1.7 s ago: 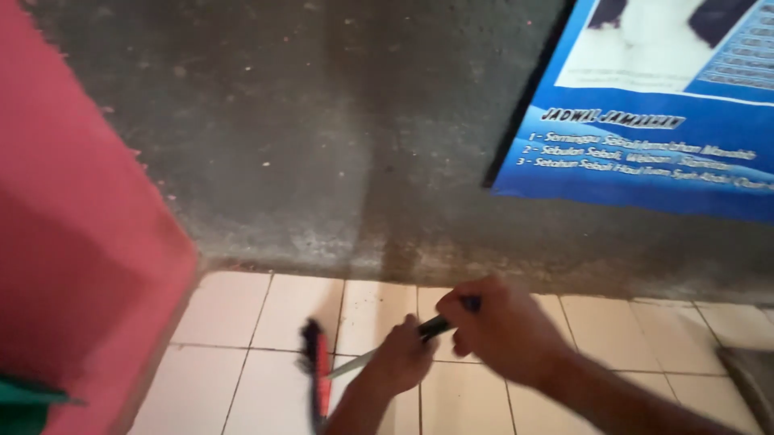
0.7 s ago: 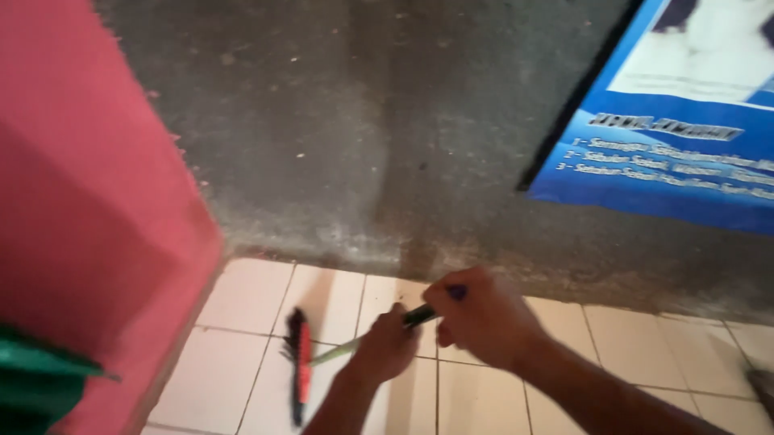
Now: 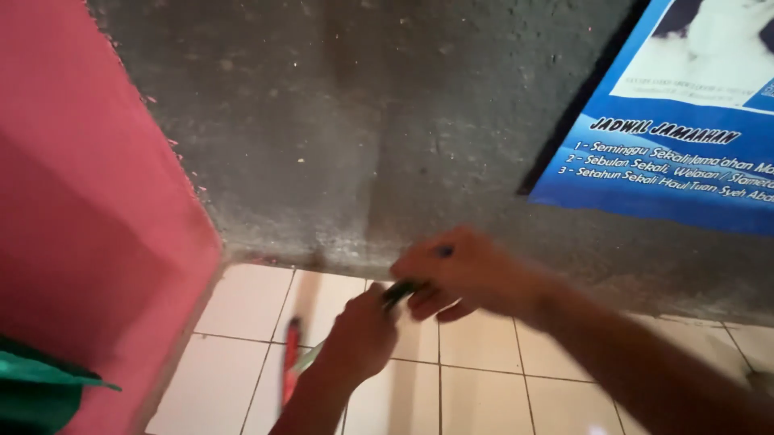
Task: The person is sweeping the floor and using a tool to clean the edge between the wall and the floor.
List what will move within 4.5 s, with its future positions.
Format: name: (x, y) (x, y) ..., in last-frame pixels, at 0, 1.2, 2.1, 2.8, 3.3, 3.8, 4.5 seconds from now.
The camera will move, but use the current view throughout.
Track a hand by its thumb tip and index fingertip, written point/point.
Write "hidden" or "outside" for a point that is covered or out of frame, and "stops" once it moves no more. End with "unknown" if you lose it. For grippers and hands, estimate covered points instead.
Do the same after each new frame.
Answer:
broom with red head and green handle: (312, 355) (288, 336) (489, 285) (549, 320) (521, 305) (561, 318) (479, 314)
left hand: (397, 310)/(384, 305) (362, 320)/(349, 318) (531, 285)/(522, 270) (605, 310)/(580, 305) (570, 286)/(553, 274) (610, 310)/(588, 308) (505, 311)/(491, 300)
right hand: (401, 259)/(399, 279) (367, 292)/(366, 300) (569, 240)/(559, 251) (662, 263)/(650, 277) (636, 238)/(623, 252) (670, 268)/(658, 279) (601, 268)/(588, 280)

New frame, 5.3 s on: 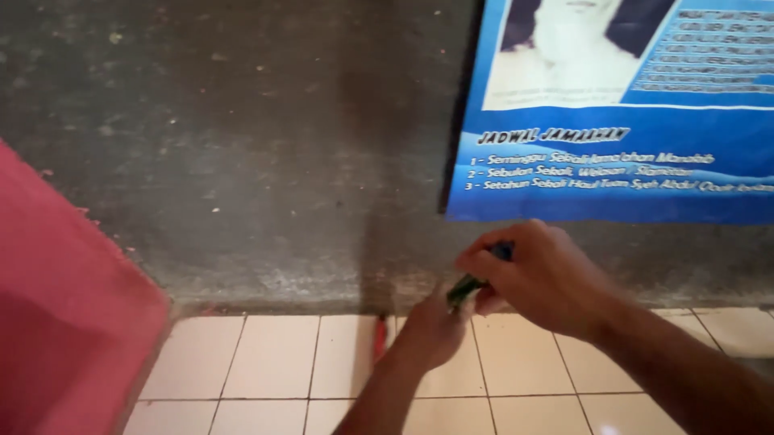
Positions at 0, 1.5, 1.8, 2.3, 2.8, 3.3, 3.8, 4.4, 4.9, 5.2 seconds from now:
broom with red head and green handle: (417, 323) (158, 318) (211, 308) (157, 300) (141, 317) (245, 279) (120, 310) (223, 273) (103, 297) (171, 297)
left hand: (471, 295)/(467, 282) (241, 310)/(234, 313) (288, 312)/(291, 316) (246, 289)/(249, 288) (226, 311)/(223, 309) (302, 277)/(308, 264) (203, 296)/(209, 294) (277, 266)/(282, 260) (189, 281)/(185, 283) (240, 298)/(244, 291)
right hand: (465, 262)/(466, 270) (192, 278)/(199, 285) (228, 269)/(242, 279) (185, 234)/(196, 256) (177, 275)/(180, 281) (251, 229)/(262, 241) (163, 269)/(171, 274) (226, 222)/(233, 241) (133, 246)/(143, 256) (192, 259)/(199, 276)

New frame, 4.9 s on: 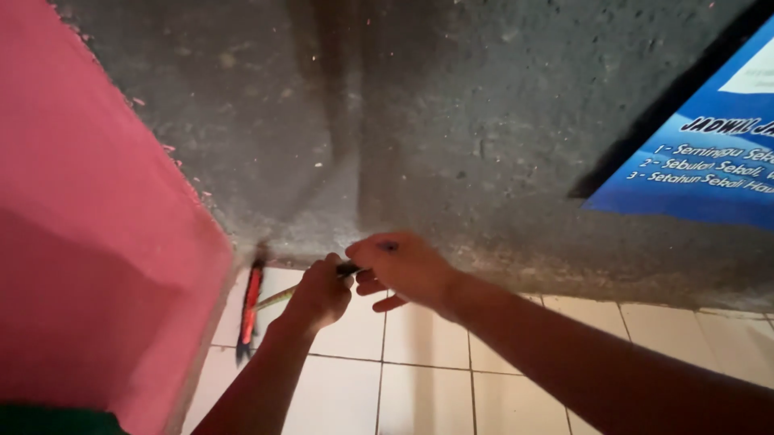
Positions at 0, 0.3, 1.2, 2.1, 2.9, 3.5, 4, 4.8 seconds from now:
broom with red head and green handle: (284, 296) (359, 301) (278, 290) (276, 288) (319, 287) (280, 289) (399, 290) (515, 323)
left hand: (352, 274)/(342, 273) (413, 299)/(410, 289) (334, 292)/(338, 286) (354, 285)/(345, 275) (391, 291)/(392, 279) (340, 286)/(344, 276) (466, 290)/(459, 282) (581, 336)/(563, 326)
right hand: (355, 249)/(348, 257) (430, 273)/(427, 292) (333, 265)/(331, 276) (378, 246)/(366, 258) (387, 244)/(385, 264) (334, 267)/(337, 275) (480, 253)/(486, 279) (646, 303)/(640, 325)

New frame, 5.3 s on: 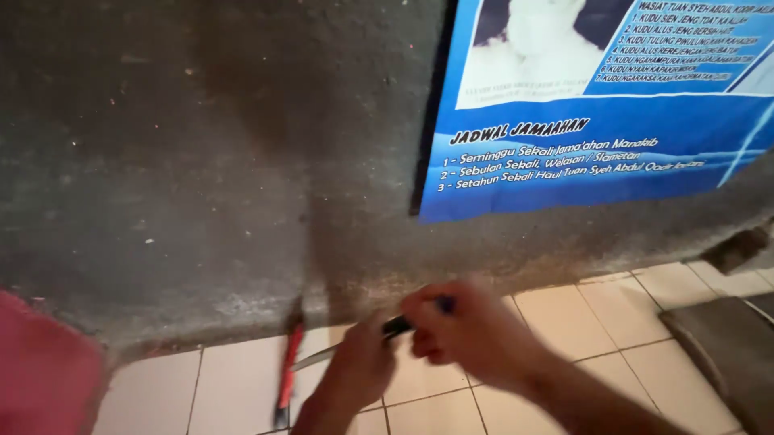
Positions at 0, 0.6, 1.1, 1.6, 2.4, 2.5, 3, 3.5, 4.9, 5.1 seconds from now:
broom with red head and green handle: (325, 354) (464, 341) (390, 371) (430, 368) (365, 408) (393, 406) (470, 388) (492, 385) (661, 360) (652, 346)
left hand: (391, 339)/(392, 321) (513, 318)/(499, 316) (454, 327)/(442, 314) (486, 342)/(475, 333) (432, 375)/(419, 371) (457, 381)/(445, 374) (540, 347)/(516, 328) (531, 351)/(519, 347) (678, 328)/(659, 324) (665, 315)/(647, 304)
right hand: (412, 305)/(405, 319) (559, 288)/(550, 300) (490, 284)/(484, 301) (515, 312)/(512, 325) (465, 361)/(461, 373) (502, 367)/(502, 389) (596, 319)/(580, 327) (595, 332)/(579, 338) (766, 304)/(749, 320) (748, 284)/(722, 299)

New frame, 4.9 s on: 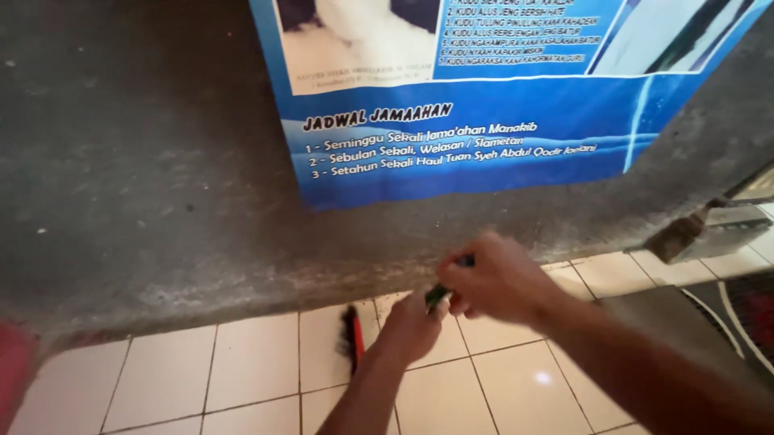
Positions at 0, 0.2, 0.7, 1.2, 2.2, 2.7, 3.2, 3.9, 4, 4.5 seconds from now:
broom with red head and green handle: (393, 327) (358, 310) outside (316, 316) (236, 406) outside (329, 338) (275, 403) (313, 386) (264, 337)
left hand: (444, 300)/(439, 298) (408, 285)/(407, 276) (297, 387)/(288, 388) (334, 303)/(335, 296) (296, 361)/(292, 347) (209, 431)/(201, 427) (352, 326)/(353, 321) (351, 354)/(337, 352) (383, 339)/(371, 338) (341, 290)/(339, 281)
right hand: (443, 268)/(447, 285) (400, 245)/(401, 263) (285, 365)/(287, 375) (309, 307)/(318, 300) (222, 357)/(247, 362) (148, 423)/(168, 426) (297, 321)/(316, 326) (334, 319)/(345, 330) (365, 304)/(376, 313) (312, 236)/(327, 259)

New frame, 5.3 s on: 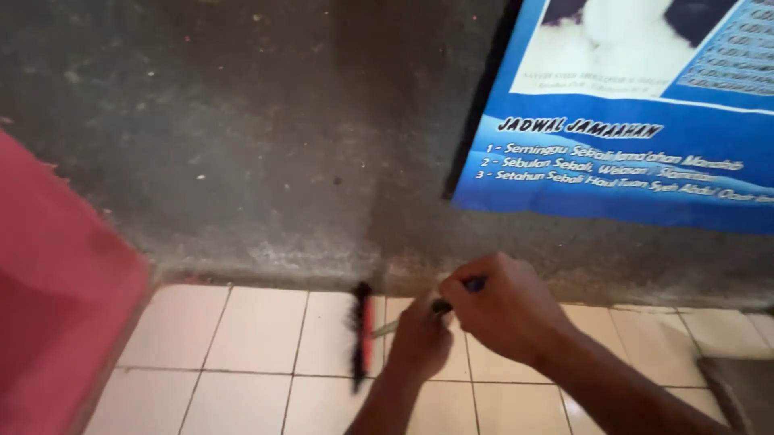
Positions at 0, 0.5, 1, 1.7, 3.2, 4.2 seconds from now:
broom with red head and green handle: (389, 327) (286, 312) (343, 318) (367, 312) (702, 345) (761, 354)
left hand: (445, 312)/(448, 307) (353, 296)/(364, 283) (398, 323)/(401, 316) (429, 319)/(416, 316) (732, 341)/(696, 333) outside/(746, 338)
right hand: (443, 286)/(447, 294) (360, 259)/(357, 272) (405, 298)/(400, 300) (456, 289)/(447, 299) outside outside

